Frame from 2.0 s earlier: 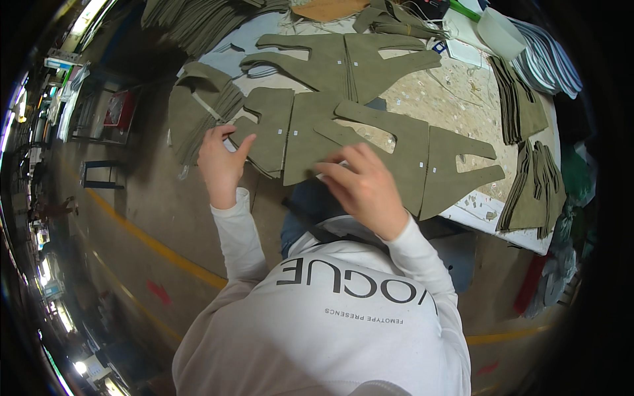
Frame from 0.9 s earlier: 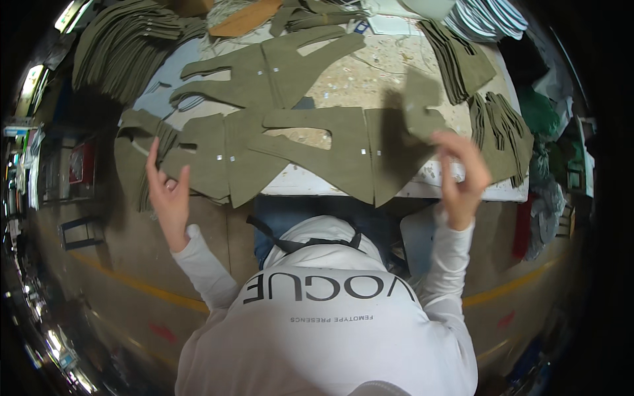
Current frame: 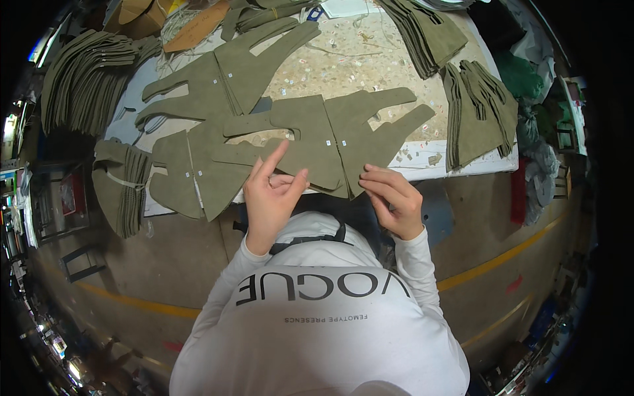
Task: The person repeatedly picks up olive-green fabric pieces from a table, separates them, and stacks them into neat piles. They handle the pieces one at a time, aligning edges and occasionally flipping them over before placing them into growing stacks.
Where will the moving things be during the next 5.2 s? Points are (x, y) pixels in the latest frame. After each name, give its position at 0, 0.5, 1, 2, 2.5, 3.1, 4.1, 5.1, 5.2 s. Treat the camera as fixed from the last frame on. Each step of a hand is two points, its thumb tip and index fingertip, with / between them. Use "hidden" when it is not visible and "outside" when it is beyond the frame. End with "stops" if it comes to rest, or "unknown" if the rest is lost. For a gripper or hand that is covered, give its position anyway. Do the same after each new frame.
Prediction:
long forked olive fabric piece: (330, 189) (330, 189) (325, 184) (326, 164) (326, 156) (376, 122) (289, 137) (388, 63) (381, 61)
long forked olive fabric piece: (384, 142) (365, 133) (289, 168) (261, 177) (248, 193) (292, 178) (336, 155) hidden hidden
short notched olive fabric piece: (355, 134) (351, 126) (270, 155) (252, 159) (243, 160) (284, 164) hidden hidden hidden
short notched olive fabric piece: (314, 139) (317, 143) (346, 137) (437, 125) (342, 133) (389, 109) hidden hidden hidden
left hand: (305, 176)/(287, 145) (307, 181)/(300, 152) (254, 173)/(274, 138) (233, 168)/(225, 143) (230, 168)/(228, 147) (272, 191)/(265, 156) (264, 198)/(240, 145) (203, 197)/(203, 186) (201, 186)/(201, 175)
right hand: (369, 191)/(364, 183) (377, 180)/(371, 160) (385, 172)/(385, 147) (471, 130)/(460, 73) (352, 133)/(338, 104) (424, 125)/(405, 93) (282, 194)/(280, 158) (412, 64)/(411, 47) (394, 69)/(390, 52)

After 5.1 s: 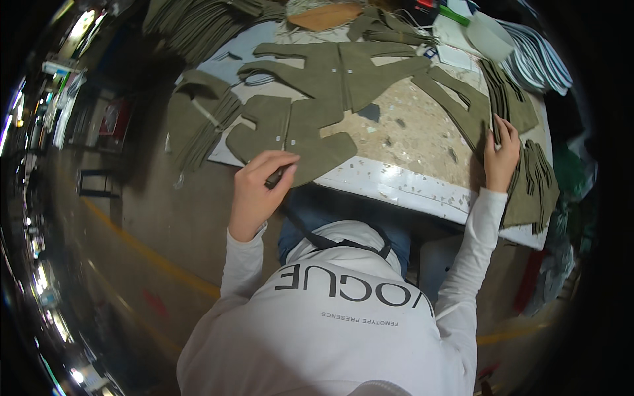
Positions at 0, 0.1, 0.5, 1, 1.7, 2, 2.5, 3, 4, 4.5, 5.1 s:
long forked olive fabric piece: (362, 75) (362, 75) (360, 72) (395, 51) (469, 154) (440, 167) (438, 171) (433, 164) stops
long forked olive fabric piece: (323, 71) (323, 71) (323, 74) (324, 68) (382, 146) (389, 163) stops
short notched olive fabric piece: (308, 139) (308, 139) (308, 139) (308, 139) (308, 139) (308, 139) (308, 139) (308, 139) (389, 217) (493, 198) (431, 164)
short notched olive fabric piece: (269, 127) (269, 127) (269, 127) (269, 127) (269, 127) (269, 127) (269, 127) (269, 127) (265, 135) (255, 125) (391, 150)
left hand: (287, 165)/(291, 155) (290, 153)/(294, 144) (304, 93)/(310, 79) (303, 76)/(305, 71) (353, 177)/(366, 173) (350, 189)/(361, 188) (356, 191)/(367, 189) (274, 156)/(271, 146) (268, 179)/(267, 166) (229, 87)/(225, 77) (376, 189)/(392, 178)
right hand: (491, 128)/(495, 113) (479, 126)/(481, 111) (370, 106)/(364, 92) (418, 58)/(410, 59) (460, 192)/(462, 174) (420, 216)/(421, 198) (410, 226)/(413, 207) (397, 176)/(411, 138) (405, 218)/(405, 201) (520, 188)/(523, 173) (427, 210)/(420, 192)

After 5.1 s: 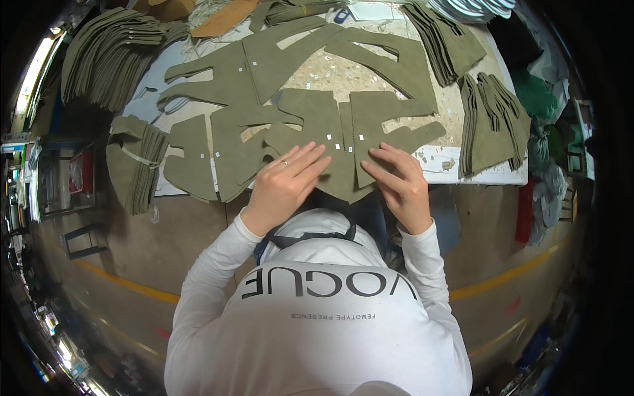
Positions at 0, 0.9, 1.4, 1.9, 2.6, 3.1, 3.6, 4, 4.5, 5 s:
long forked olive fabric piece: (406, 139) (384, 156) (247, 166) (269, 169) (263, 179) (274, 179) (289, 174) (334, 141) hidden hidden
long forked olive fabric piece: (339, 183) (339, 183) (324, 162) (413, 165) (345, 150) (395, 134) (303, 112) (280, 125) (316, 96) (413, 65)
short notched olive fabric piece: (371, 131) (370, 137) (242, 145) (266, 146) (260, 149) (271, 152) (281, 152) hidden hidden hidden
short notched olive fabric piece: (319, 131) (311, 126) (318, 127) (418, 142) (346, 125) (395, 117) hidden hidden hidden hidden
left hand: (316, 175)/(329, 159) (352, 151)/(357, 126) (229, 150)/(240, 114) (249, 154)/(253, 121) (238, 152)/(237, 133) (248, 167)/(247, 140) (265, 172)/(247, 127) (270, 170)/(238, 123) (227, 157)/(221, 124) (236, 157)/(235, 130)
right hand: (380, 180)/(365, 164) (381, 193)/(374, 166) (363, 171)/(362, 142) (442, 161)/(436, 113) (374, 138)/(362, 99) (417, 128)/(400, 97) (322, 149)/(299, 118) (276, 165)/(267, 133) (329, 82)/(296, 48) (419, 66)/(418, 49)

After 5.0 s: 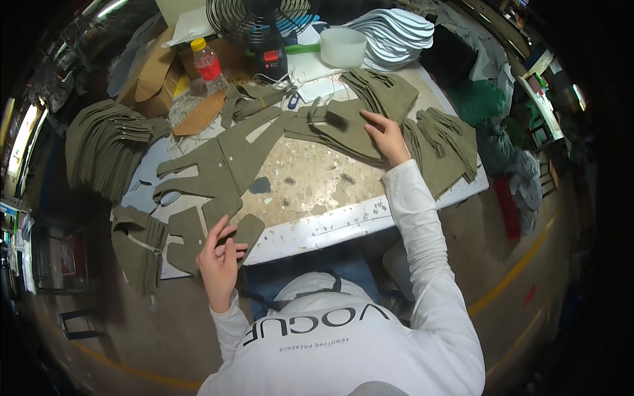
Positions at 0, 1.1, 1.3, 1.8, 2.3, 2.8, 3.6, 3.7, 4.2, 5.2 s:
long forked olive fabric piece: (240, 153) (240, 153) (240, 153) (242, 151) (268, 173) (336, 196) (342, 201) (341, 201) (326, 209) (316, 227)
long forked olive fabric piece: (212, 170) (212, 170) (212, 170) (212, 170) (212, 170) (212, 170) (209, 170) (196, 167) (296, 218) (289, 217)
short notched olive fabric piece: (226, 218) (226, 218) (226, 218) (226, 218) (226, 218) (226, 218) (226, 218) (226, 218) (226, 218) (219, 240)
left hand: (228, 239)/(224, 217) (197, 256)/(198, 250) (197, 251)/(197, 245) (250, 182)/(243, 177) (263, 207)/(260, 198) (298, 245)/(301, 233) (195, 170)/(195, 165) (193, 168)/(194, 162) (288, 256)/(294, 246) (233, 257)/(214, 244)
right hand: (365, 127)/(361, 111) (368, 136)/(383, 127) (342, 149)/(341, 119) (322, 181)/(319, 167) (283, 166)/(251, 185) (368, 153)/(348, 141) (357, 240)/(347, 216) (354, 236)/(345, 215) (347, 248)/(329, 233) (299, 245)/(288, 230)

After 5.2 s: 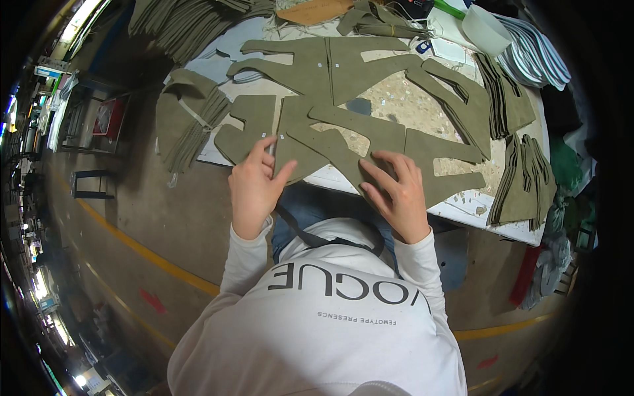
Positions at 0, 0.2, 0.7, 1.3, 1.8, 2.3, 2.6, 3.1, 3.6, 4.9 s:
long forked olive fabric piece: (421, 163) (421, 163) (421, 163) (421, 163) (421, 163) (421, 163) (421, 163) (421, 163) (434, 191) (327, 162)
long forked olive fabric piece: (381, 147) (381, 147) (381, 147) (381, 147) (381, 147) (381, 147) (381, 147) (381, 147) (381, 147) (452, 194)
short notched olive fabric piece: (295, 139) (275, 132) (409, 179) (479, 198) (468, 150) (427, 145) (417, 167) (415, 169) (418, 175) (326, 140)
short notched olive fabric piece: (255, 124) (255, 124) (255, 124) (256, 127) (270, 98) (381, 133) (395, 153) (401, 148) (401, 148) (482, 164)
left hand: (292, 164)/(277, 141) (249, 142)/(250, 115) (313, 203)/(318, 186) (260, 172)/(253, 162) (294, 84)/(295, 70) (360, 179)/(378, 168) (374, 204)/(388, 194) (377, 199)/(382, 189) (409, 186)/(425, 162) (298, 143)/(300, 130)
right hand: (369, 185)/(367, 164) (379, 185)/(377, 164) (418, 167)/(438, 127) (498, 192)/(501, 170) (482, 162)/(491, 135) (428, 187)/(438, 165) (412, 214)/(424, 192) (407, 222)/(413, 196) (401, 229)/(408, 203) (498, 197)/(500, 135)

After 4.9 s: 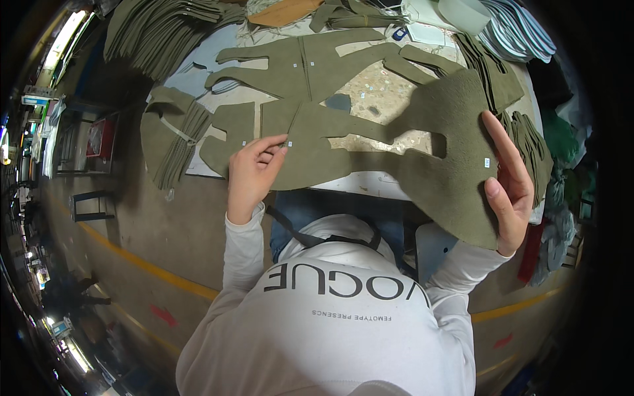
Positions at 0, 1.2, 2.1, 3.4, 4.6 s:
long forked olive fabric piece: (312, 166) (324, 179) hidden hidden hidden
long forked olive fabric piece: (436, 188) (473, 145) (346, 134) (462, 94) (462, 93)
short notched olive fabric piece: (311, 144) (318, 156) hidden hidden hidden
short notched olive fabric piece: (464, 153) (484, 142) hidden hidden hidden
long forked olive fabric piece: (323, 64) (323, 64) (323, 64) (325, 63) (398, 153)
left hand: (282, 150)/(283, 136) (293, 170)/(281, 131) (288, 160)/(289, 129) (311, 71)/(296, 64) (370, 173)/(389, 138)
right hand: (489, 184)/(486, 118) (478, 159)/(477, 112) (361, 142)/(339, 116) (451, 125)/(474, 104) (488, 154)/(462, 121)

